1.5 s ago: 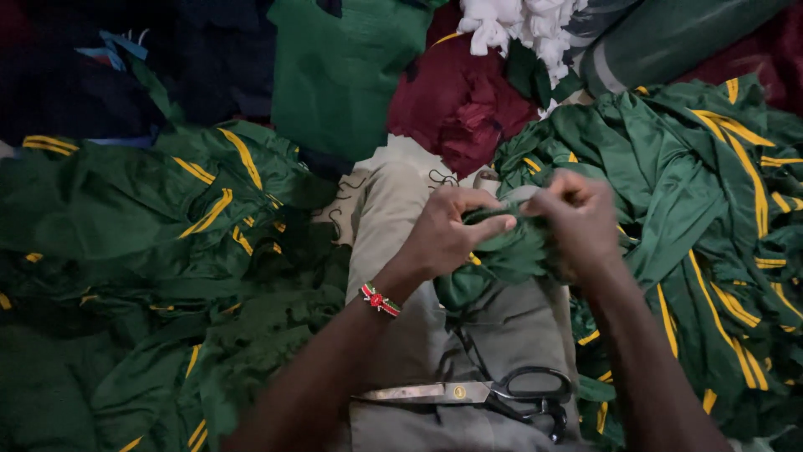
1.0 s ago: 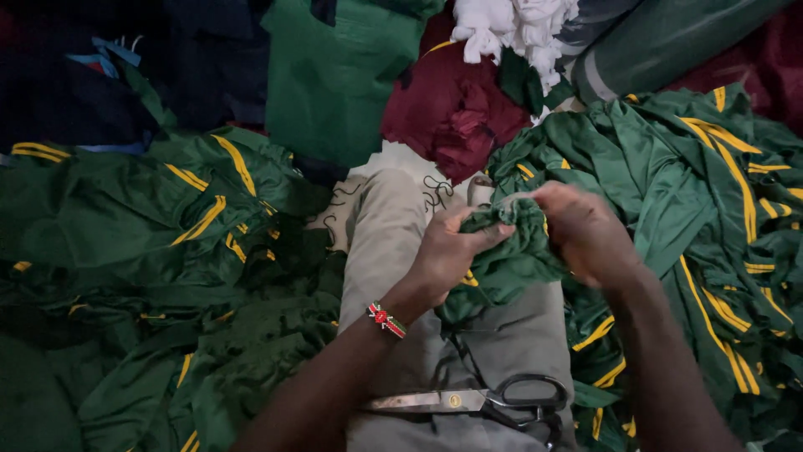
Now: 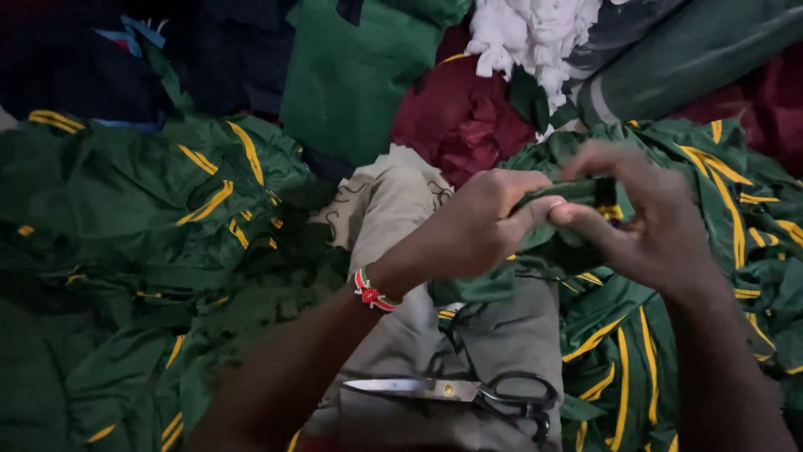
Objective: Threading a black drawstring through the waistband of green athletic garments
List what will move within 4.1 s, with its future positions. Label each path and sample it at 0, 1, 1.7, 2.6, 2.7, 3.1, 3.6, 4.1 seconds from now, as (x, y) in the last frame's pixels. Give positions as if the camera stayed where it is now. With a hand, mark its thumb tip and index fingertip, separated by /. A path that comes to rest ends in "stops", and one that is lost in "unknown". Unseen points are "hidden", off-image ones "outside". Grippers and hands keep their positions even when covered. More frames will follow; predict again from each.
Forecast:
green shorts with yellow stripes: (542, 236) (513, 253) (522, 234) (518, 247) (518, 249) (531, 231) (551, 204) (522, 241)
left hand: (559, 201)/(550, 224) (529, 186)/(515, 207) (482, 188)/(498, 171) (519, 193)/(510, 199) (527, 195)/(495, 197) (535, 193)/(540, 203) (578, 129)/(559, 171) (554, 170)/(556, 172)
right hand: (554, 209)/(570, 182) (514, 186)/(509, 147) (594, 180)/(608, 194) (560, 183)/(557, 218) (563, 186)/(562, 202) (559, 231)/(559, 209) (588, 244)/(652, 91) (524, 160)/(534, 126)

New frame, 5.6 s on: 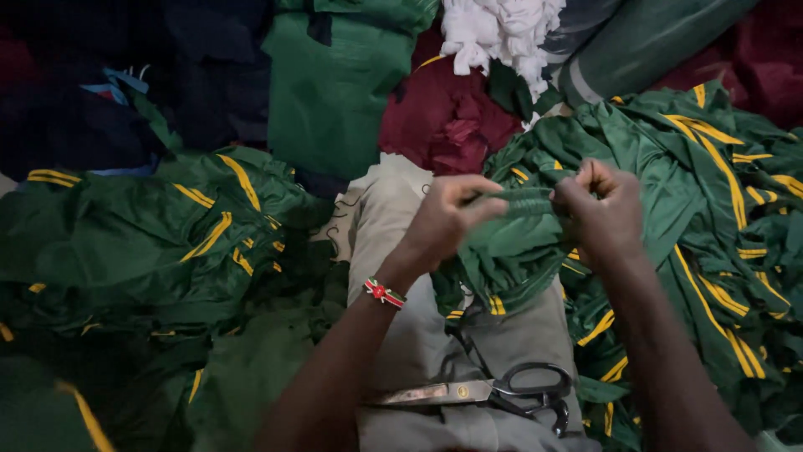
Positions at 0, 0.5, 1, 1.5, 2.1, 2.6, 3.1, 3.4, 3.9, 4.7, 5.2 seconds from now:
green shorts with yellow stripes: (512, 245) (504, 269) (522, 229) (504, 224) (514, 242) (524, 237) (512, 254) (503, 222) (494, 250) (489, 236) (436, 232)
black drawstring: (425, 193) (425, 193) (425, 193) (425, 193) (425, 193) (425, 193) (425, 193) (425, 193) (473, 201) (535, 211) (575, 219)
thin metal threading needle: hidden hidden hidden hidden hidden hidden (490, 224) (478, 181) (485, 183) hidden hidden
left hand: (491, 204)/(506, 191) (519, 208)/(523, 202) (477, 193)/(476, 195) (429, 171)/(388, 220) (524, 177)/(524, 182) (509, 201)/(509, 194) (508, 195)/(510, 207) (483, 187)/(470, 159) (477, 167)/(491, 205) (469, 210)/(486, 216) (390, 201)/(390, 209)
right hand: (564, 177)/(570, 191) (516, 180)/(523, 197) (630, 176)/(630, 190) (639, 194)/(643, 184) (505, 175)/(531, 142) (564, 181)/(571, 181) (519, 186)/(520, 212) (531, 174)/(522, 202) (513, 182)/(503, 169) (610, 160)/(593, 182) (687, 180)/(676, 197)

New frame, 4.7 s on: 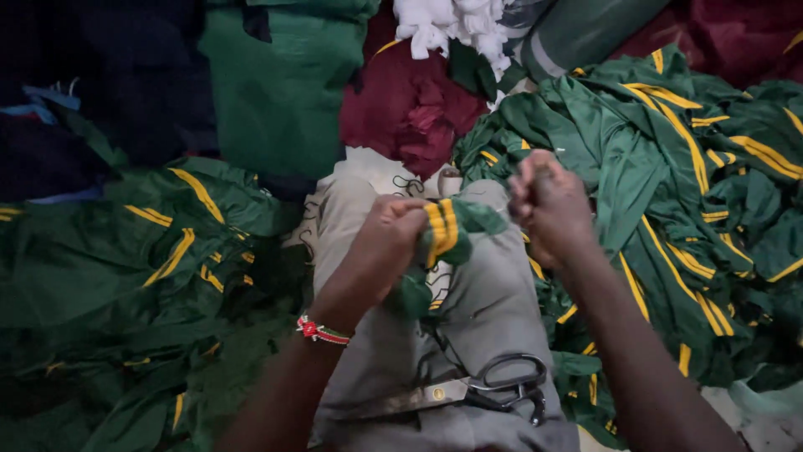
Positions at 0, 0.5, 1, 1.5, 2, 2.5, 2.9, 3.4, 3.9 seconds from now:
green shorts with yellow stripes: (442, 241) (391, 239) (327, 214) (459, 242) (457, 250) (470, 222) (453, 222) (450, 246) (508, 305)
black drawstring: (492, 205) (535, 207) (567, 237) (472, 218) (445, 219) (404, 155) hidden hidden hidden
thin metal threading needle: hidden hidden hidden (504, 169) (541, 171) (623, 154) hidden hidden hidden
left hand: (419, 216)/(437, 221) (339, 212)/(339, 221) (281, 196)/(285, 194) (458, 225)/(472, 225) (437, 216)/(455, 208) (398, 146)/(409, 148) (460, 144)/(436, 136) (298, 158)/(302, 163) (343, 168)/(342, 176)
right hand: (562, 145)/(547, 170) (640, 157)/(631, 176) (685, 247)/(689, 248) (471, 210)/(505, 195) (505, 222)/(532, 207) (558, 199)/(601, 187) (505, 164)/(518, 133) (583, 292)/(585, 278) (687, 403)/(705, 393)

